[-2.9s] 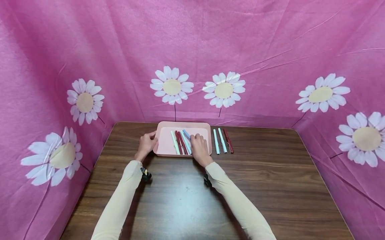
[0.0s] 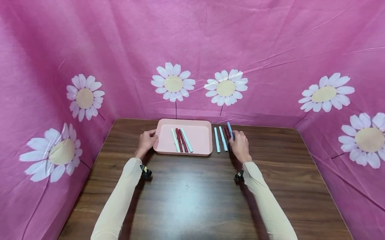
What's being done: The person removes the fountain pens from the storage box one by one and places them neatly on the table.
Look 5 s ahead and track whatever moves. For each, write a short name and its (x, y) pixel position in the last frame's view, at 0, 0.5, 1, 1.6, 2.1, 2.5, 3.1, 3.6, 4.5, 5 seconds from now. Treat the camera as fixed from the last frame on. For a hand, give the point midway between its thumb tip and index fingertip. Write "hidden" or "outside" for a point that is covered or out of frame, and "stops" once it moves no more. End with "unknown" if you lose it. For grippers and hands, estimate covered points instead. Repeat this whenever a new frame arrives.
blue fountain pen: (230, 131) (233, 135) (234, 137) stops
right hand: (237, 136) (240, 138) (240, 140) (237, 136) (232, 132) (218, 131) (207, 133) (199, 135) (192, 143) (195, 141)

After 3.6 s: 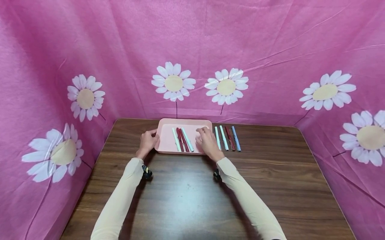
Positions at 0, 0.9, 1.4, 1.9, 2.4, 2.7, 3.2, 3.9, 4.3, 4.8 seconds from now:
pale mint fountain pen: (188, 139) (187, 138) (188, 138) (190, 137) (193, 131) (197, 125) (213, 125) (239, 130) (242, 132) (243, 135)
right hand: (200, 135) (193, 143) (195, 141) (197, 140) (200, 136) (203, 131) (219, 130) (246, 134) (249, 136) (249, 138)

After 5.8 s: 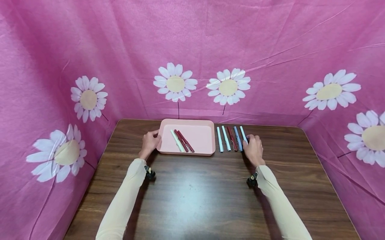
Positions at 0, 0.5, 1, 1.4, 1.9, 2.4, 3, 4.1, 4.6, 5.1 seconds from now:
right hand: (251, 139) (245, 131) (239, 130) (228, 130) (219, 131) (212, 135) (208, 135) (194, 143) stops

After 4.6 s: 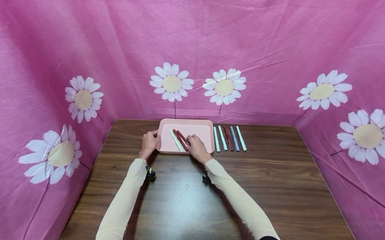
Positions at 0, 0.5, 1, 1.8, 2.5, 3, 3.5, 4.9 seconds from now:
dark red fountain pen: (183, 139) (185, 139) (187, 136) (193, 130) (200, 128) (207, 127) (217, 127) (243, 127)
right hand: (191, 144) (193, 143) (196, 140) (201, 134) (208, 134) (215, 132) (225, 132) (251, 133)

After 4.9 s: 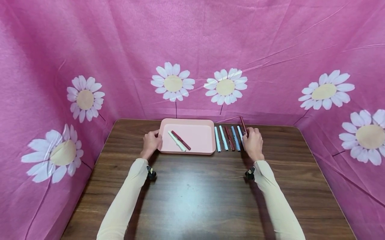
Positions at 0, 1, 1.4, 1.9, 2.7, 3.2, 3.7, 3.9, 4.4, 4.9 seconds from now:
dark red fountain pen: (244, 127) (248, 134) (248, 136) stops
right hand: (252, 133) (257, 140) (256, 141) (256, 139) (256, 132) (246, 128) (233, 126) (226, 127) (207, 133) (196, 142)

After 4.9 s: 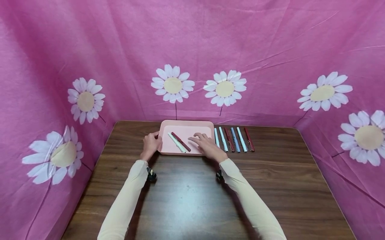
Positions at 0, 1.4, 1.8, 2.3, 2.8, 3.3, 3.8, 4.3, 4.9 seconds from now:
dark red fountain pen: (181, 141) (198, 145) (195, 146) (194, 145) (195, 139) (196, 133) (214, 127) (222, 126) (230, 126)
right hand: (196, 143) (194, 149) (200, 148) (199, 146) (199, 140) (202, 135) (218, 127) (227, 128) (236, 127)

